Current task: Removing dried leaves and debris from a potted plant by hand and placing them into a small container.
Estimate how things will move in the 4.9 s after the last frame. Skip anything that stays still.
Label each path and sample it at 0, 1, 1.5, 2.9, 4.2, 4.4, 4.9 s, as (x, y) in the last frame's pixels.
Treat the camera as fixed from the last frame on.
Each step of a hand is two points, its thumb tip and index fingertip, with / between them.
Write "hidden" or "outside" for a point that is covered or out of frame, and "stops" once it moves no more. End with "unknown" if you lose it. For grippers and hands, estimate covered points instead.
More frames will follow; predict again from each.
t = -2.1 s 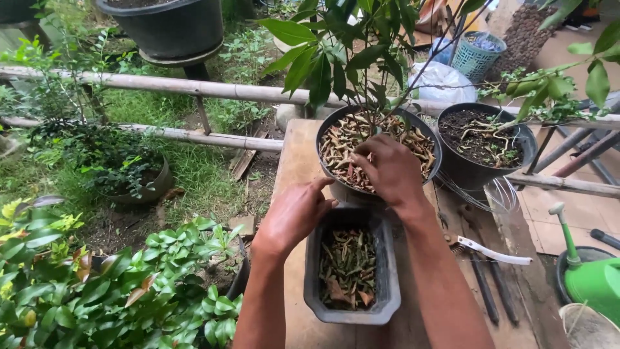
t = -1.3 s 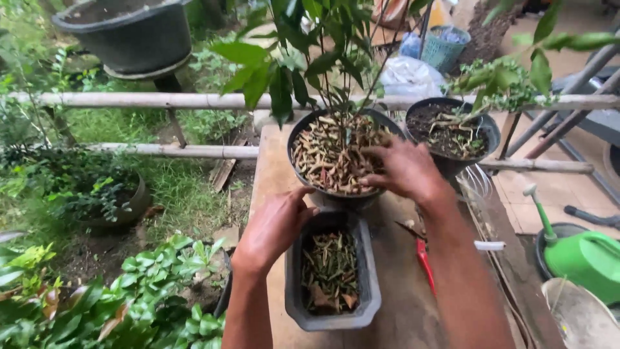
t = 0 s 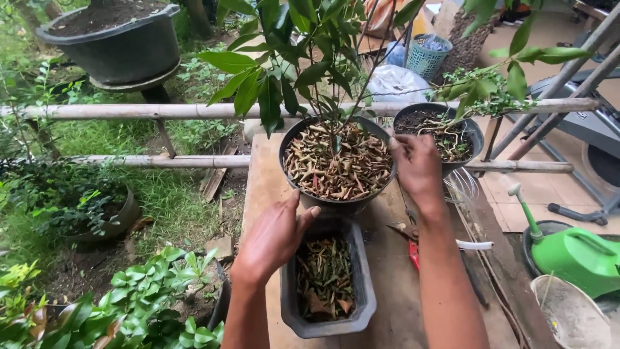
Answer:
left hand: (320, 214)/(304, 202) (316, 190)/(281, 173) (314, 205)/(281, 176) (308, 218)/(289, 184) (311, 227)/(299, 189) (310, 228)/(299, 190) (276, 219)/(276, 217)
right hand: (391, 143)/(393, 141) (384, 182)/(385, 167) (380, 151)/(371, 140) (385, 167)/(393, 165) (367, 168)/(368, 167) (352, 177)/(354, 163) (364, 153)/(365, 144)

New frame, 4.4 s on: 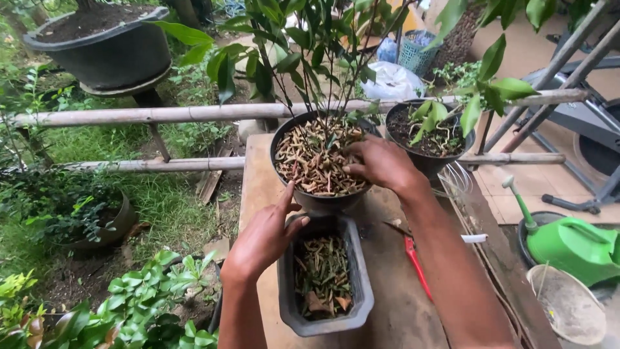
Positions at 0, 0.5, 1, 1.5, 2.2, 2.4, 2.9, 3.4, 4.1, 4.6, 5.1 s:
gray rectangular container: (325, 274) (325, 274) (335, 285) stops
small bunch of dried leaves: hidden hidden hidden hidden hidden hidden hidden hidden (341, 193) (341, 237) hidden
left hand: (304, 223)/(292, 185) (271, 216)/(271, 214) (300, 232)/(304, 233) (279, 228)/(279, 214) (321, 261)/(322, 254) (325, 259)/(337, 238) (318, 233)/(315, 199) (327, 222)/(326, 197) (341, 201)/(336, 188) (338, 257)/(337, 234) (335, 273)/(325, 256)
right hand: (345, 171)/(347, 158) (356, 147)/(357, 138) (361, 138)/(361, 134) (346, 237)/(335, 229) (359, 170)/(354, 145) (355, 172)/(345, 148) (357, 148)/(358, 131) (358, 147)/(357, 132) (345, 190)/(339, 175) (351, 233)/(345, 231) (345, 227)/(338, 216)

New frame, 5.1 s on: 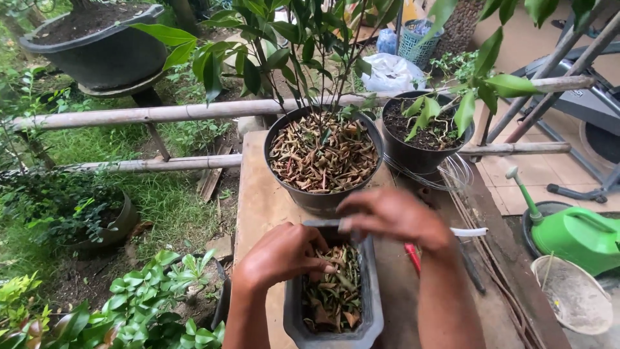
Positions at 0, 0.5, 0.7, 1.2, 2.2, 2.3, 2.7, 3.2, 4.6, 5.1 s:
left hand: (332, 274)/(322, 256) (330, 254)/(326, 221) (327, 250)/(321, 219) (317, 217)/(312, 191) (264, 208)/(247, 173) (261, 208)/(245, 177) (296, 212)/(287, 180) (296, 214)/(289, 181) (307, 223)/(299, 184) (308, 221)/(301, 181)
right hand: (341, 227)/(335, 216) (347, 175)/(351, 166) (351, 155)/(356, 153) (358, 151)/(360, 146) (350, 161)/(354, 160) (348, 164)/(352, 160) (352, 156)/(354, 152) (350, 237)/(350, 232) (342, 152)/(343, 148) (318, 181)/(317, 165)

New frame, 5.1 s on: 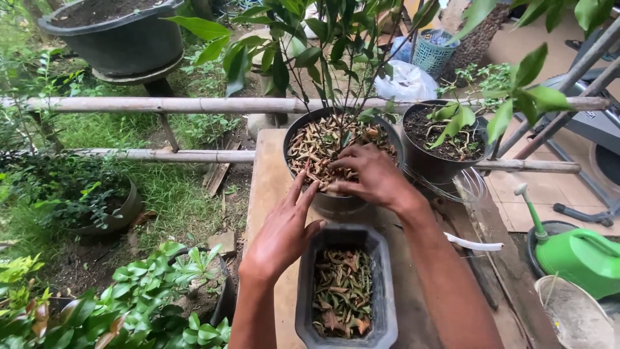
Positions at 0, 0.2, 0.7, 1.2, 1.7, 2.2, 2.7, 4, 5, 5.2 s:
left hand: (325, 224)/(320, 183) (326, 225)/(321, 184) (316, 216)/(311, 169) (292, 203)/(286, 169) (334, 221)/(330, 189) (334, 222)/(333, 185) (335, 223)/(333, 186) (333, 220)/(327, 183) stops
right hand: (336, 184)/(336, 169) (353, 166)/(350, 161) (358, 189)/(360, 169) (362, 172)/(366, 152) (377, 154)/(383, 132) (339, 171)/(340, 147) (362, 154)/(360, 143) (359, 228)/(355, 226) (373, 154)/(371, 147) (380, 147)/(381, 142)

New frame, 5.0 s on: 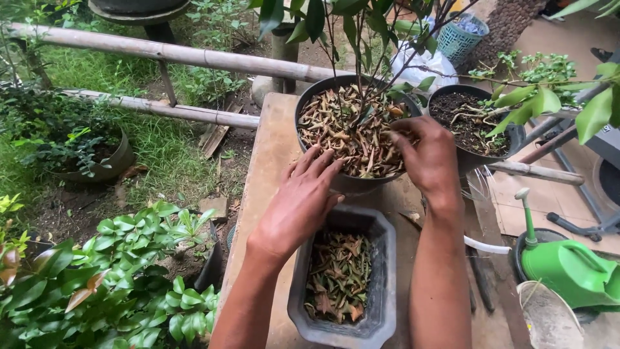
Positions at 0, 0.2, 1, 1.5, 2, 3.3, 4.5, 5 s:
dried leaf piece: hidden hidden hidden (399, 142) (370, 218) hidden hidden hidden
left hand: (341, 202)/(341, 163) (340, 202)/(340, 163) (340, 202)/(340, 163) (339, 202)/(340, 164) (339, 198)/(339, 160) (341, 132)/(341, 124) (329, 224)/(323, 199) (323, 224)/(318, 194)
right hand: (393, 137)/(391, 129) (403, 131)/(404, 125) (384, 161)/(390, 145) (399, 151)/(397, 132) (377, 236)/(362, 198) (412, 133)/(416, 132) (392, 153)/(400, 143) (400, 144)/(407, 138)

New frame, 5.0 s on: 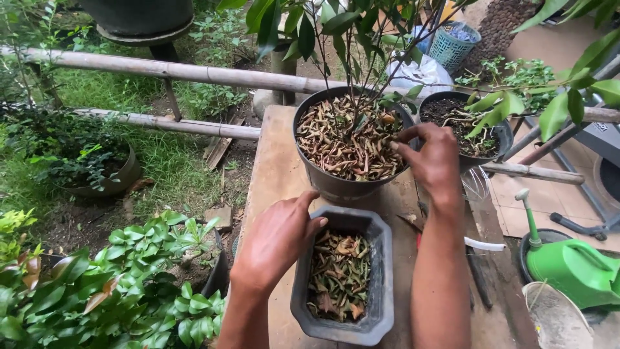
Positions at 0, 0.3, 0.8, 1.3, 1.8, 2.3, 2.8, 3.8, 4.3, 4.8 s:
dried leaf piece: hidden hidden hidden hidden hidden hidden hidden hidden (375, 139) (361, 198)
right hand: (392, 146)/(398, 140) (391, 182)/(383, 176) (381, 152)/(386, 143) (373, 149)/(369, 142) (372, 160)/(367, 156) (341, 223)/(340, 223) (329, 168)/(333, 148) (350, 155)/(358, 141) (374, 142)/(374, 133) (366, 209)/(361, 199)

